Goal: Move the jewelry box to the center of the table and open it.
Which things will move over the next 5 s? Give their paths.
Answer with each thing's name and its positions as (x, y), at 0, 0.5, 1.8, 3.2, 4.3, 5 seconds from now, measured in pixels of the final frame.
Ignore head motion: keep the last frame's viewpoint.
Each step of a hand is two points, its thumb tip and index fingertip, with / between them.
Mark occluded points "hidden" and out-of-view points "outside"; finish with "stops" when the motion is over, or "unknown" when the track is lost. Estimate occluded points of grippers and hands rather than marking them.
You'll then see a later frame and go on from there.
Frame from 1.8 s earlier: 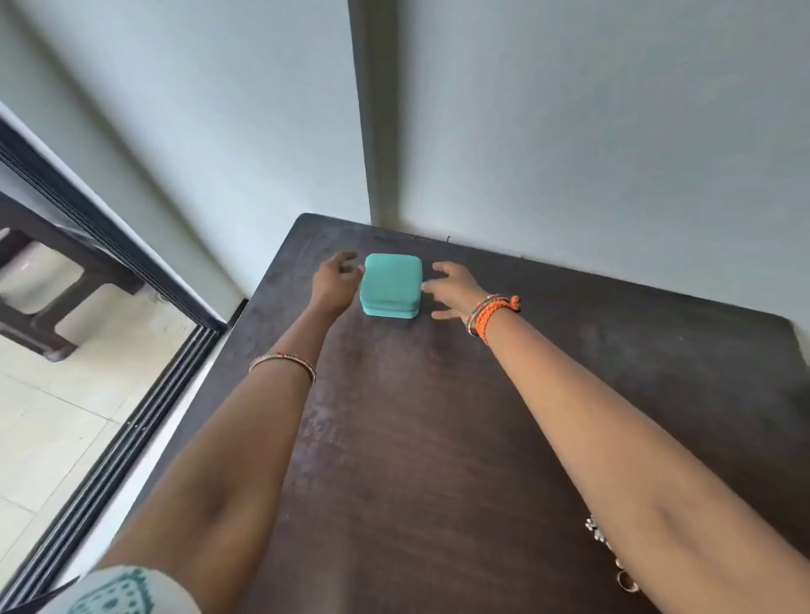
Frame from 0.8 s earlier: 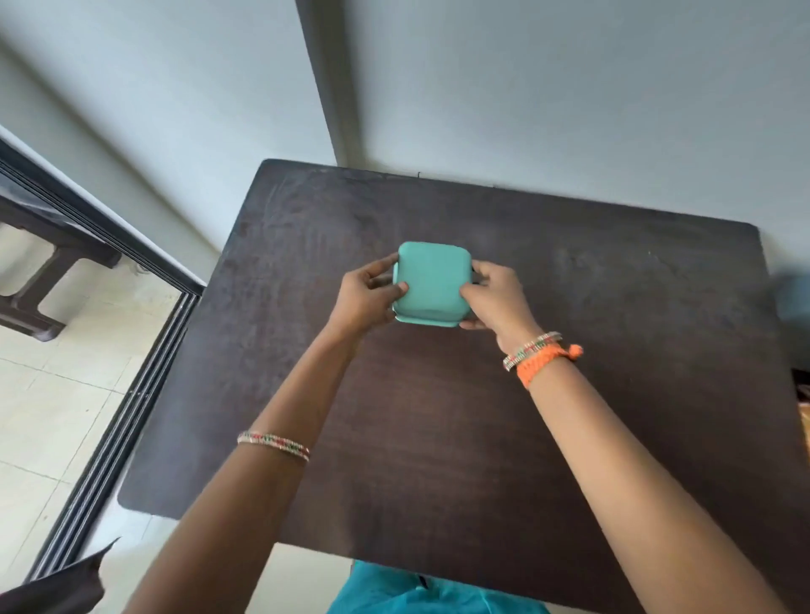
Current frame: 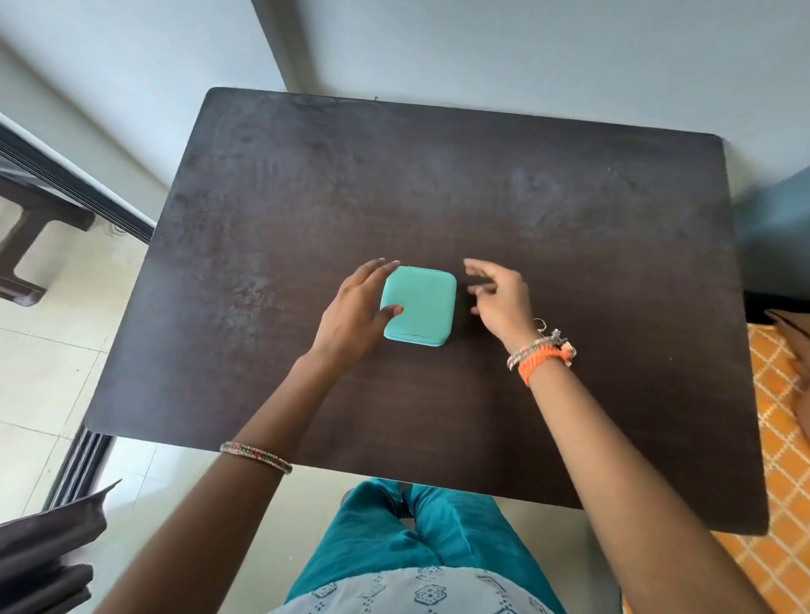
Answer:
left hand: (398, 306)/(393, 257) (409, 328)/(415, 273) (401, 332)/(413, 276) (392, 346)/(381, 329) (370, 302)/(370, 300) (377, 270)/(382, 268)
right hand: (489, 294)/(468, 264) (464, 277)/(444, 275) (456, 345)/(454, 340) (422, 317)/(413, 296) (451, 352)/(446, 329) (403, 335)/(452, 268)

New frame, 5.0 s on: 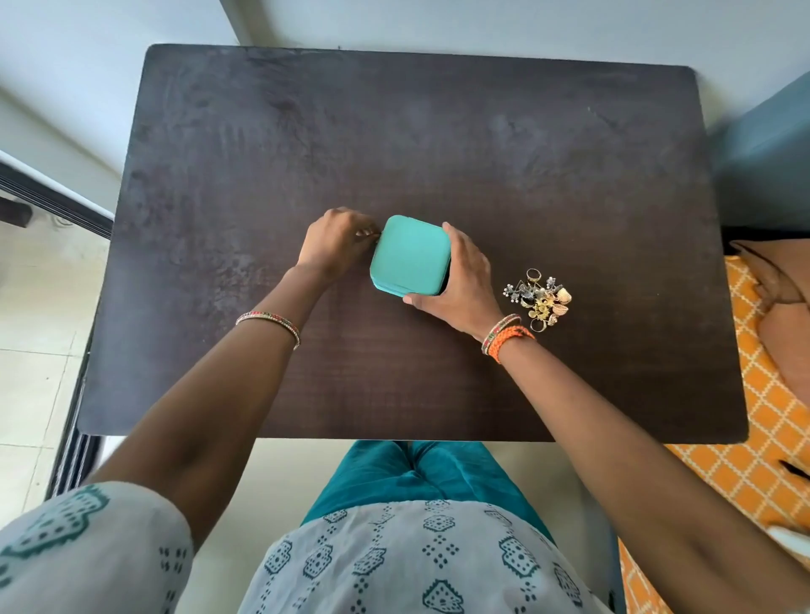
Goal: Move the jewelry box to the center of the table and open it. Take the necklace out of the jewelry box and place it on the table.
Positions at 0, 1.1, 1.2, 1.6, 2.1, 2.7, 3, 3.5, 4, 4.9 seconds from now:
turquoise jewelry box: (410, 257) (414, 282) (414, 296) (419, 330) (379, 402) (372, 382) (372, 350) (372, 348) (359, 379) (359, 379)
left hand: (369, 236)/(373, 233) (381, 302)/(381, 237) (387, 309)/(383, 238) (417, 317)/(387, 243) (383, 371)/(335, 289) (382, 367)/(323, 282) (380, 351)/(324, 276) (380, 351)/(327, 275) (326, 320)/(318, 284) (294, 308)/(304, 285)
right hand: (404, 299)/(447, 226) (422, 305)/(442, 223) (421, 308)/(443, 224) (424, 304)/(445, 221) (386, 349)/(395, 272) (379, 228)/(376, 214) (374, 198)/(369, 203) (375, 205)/(388, 233) (412, 301)/(413, 298) (331, 286)/(327, 269)

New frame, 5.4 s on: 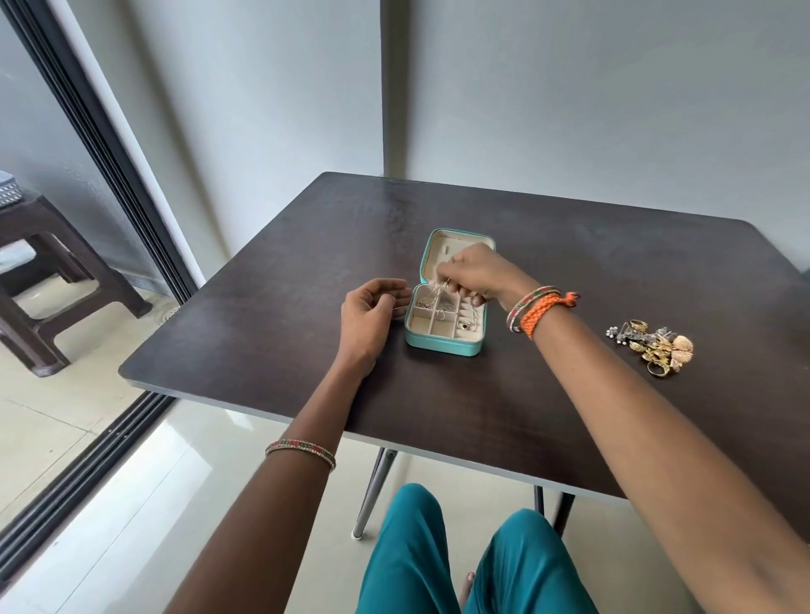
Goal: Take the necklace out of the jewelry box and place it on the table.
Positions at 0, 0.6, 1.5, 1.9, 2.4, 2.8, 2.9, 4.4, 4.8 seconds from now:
silver necklace with oval pendant: (439, 289) (466, 274) (500, 386) (505, 392) (518, 337) (530, 402) (535, 392) (550, 414) (546, 454)
left hand: (386, 304)/(406, 287) (432, 309)/(437, 323) (509, 352)/(498, 365) (501, 340)/(488, 356) (353, 289)/(362, 315) (542, 246)/(556, 278) (586, 253)/(592, 274) (553, 232)/(575, 248) (553, 231)/(576, 252)
right hand: (439, 278)/(444, 287) (496, 218)/(499, 222) (523, 361)/(505, 347) (511, 339)/(501, 350) (658, 298)/(663, 312) (568, 338)/(541, 353) (558, 341)/(530, 354) (531, 354)/(515, 325) (554, 291)/(524, 329)

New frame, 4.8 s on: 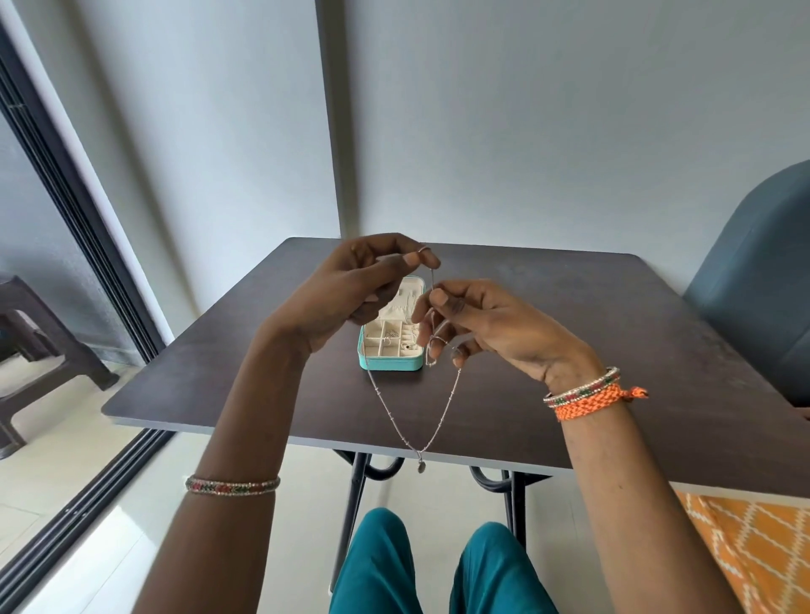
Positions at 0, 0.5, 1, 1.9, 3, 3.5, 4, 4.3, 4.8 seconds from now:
silver necklace with oval pendant: (428, 399) (425, 333) (464, 275) (486, 286) (515, 327) (494, 333) (491, 338) stops
left hand: (416, 255)/(435, 268) (424, 280)/(416, 278) (460, 300)/(470, 324) (448, 375)/(449, 384) (478, 418)/(482, 408) (478, 401)/(480, 403) (499, 390)/(489, 403) (503, 396)/(495, 400) (501, 397)/(495, 393)
right hand: (429, 295)/(414, 322) (440, 221)/(438, 249) (466, 133)/(455, 154) (517, 177)/(520, 174) (538, 255)/(546, 262) (508, 283)/(502, 283) (491, 290)/(489, 284) stops

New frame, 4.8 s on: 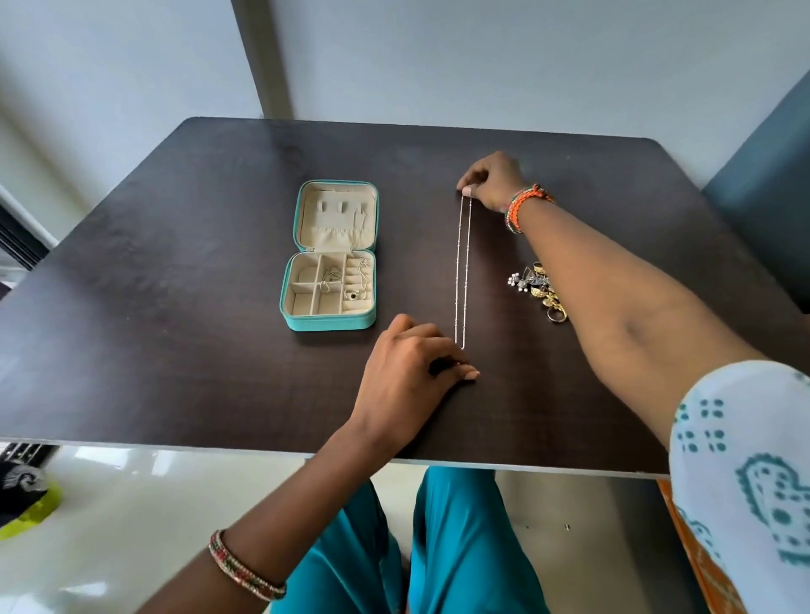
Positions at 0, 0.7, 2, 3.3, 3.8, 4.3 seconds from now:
silver necklace with oval pendant: (463, 271) (462, 295) stops
short thin silver chain: (330, 271) (330, 271) (343, 283) (283, 438) (368, 584) outside
left hand: (481, 367)/(474, 358) (439, 317)/(442, 328) (291, 291)/(281, 261) (309, 237)/(321, 283) (296, 260)/(320, 290) (339, 283)/(346, 269)
right hand: (467, 192)/(463, 189) (467, 166)/(440, 171) (362, 259)/(358, 258) (373, 198)/(381, 255) (414, 289)/(406, 316) (365, 291)/(330, 313)

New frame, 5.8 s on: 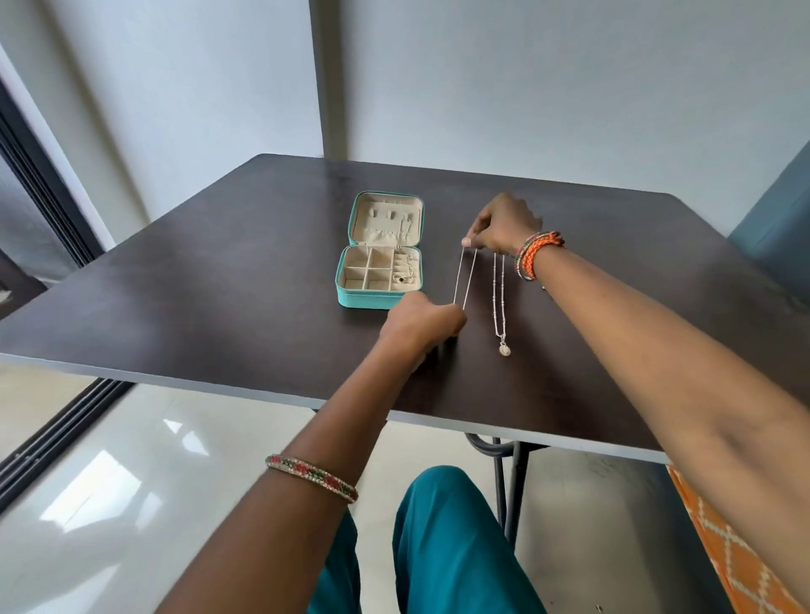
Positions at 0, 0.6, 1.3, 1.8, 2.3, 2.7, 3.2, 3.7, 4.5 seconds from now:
short thin silver chain: (464, 279) (467, 286) (467, 292) (460, 297) stops
short thin silver chain: (405, 227) (405, 227) (405, 227) (405, 227) (407, 232) (410, 236) (418, 182) (427, 198) (445, 239)
left hand: (454, 322)/(442, 325) (459, 323)/(445, 336) (474, 326)/(455, 337) (464, 317)/(466, 306) (354, 269)/(343, 234) (350, 269)/(351, 241) (346, 270)/(351, 249) (368, 263)/(362, 235) (403, 262)/(425, 298)
right hand: (460, 244)/(471, 243) (457, 252)/(473, 249) (461, 249)/(468, 245) (461, 211)/(453, 219) (397, 231)/(413, 235) (412, 220)/(425, 221) (419, 146)/(409, 154) (422, 127)/(417, 142) (491, 206)/(458, 209)

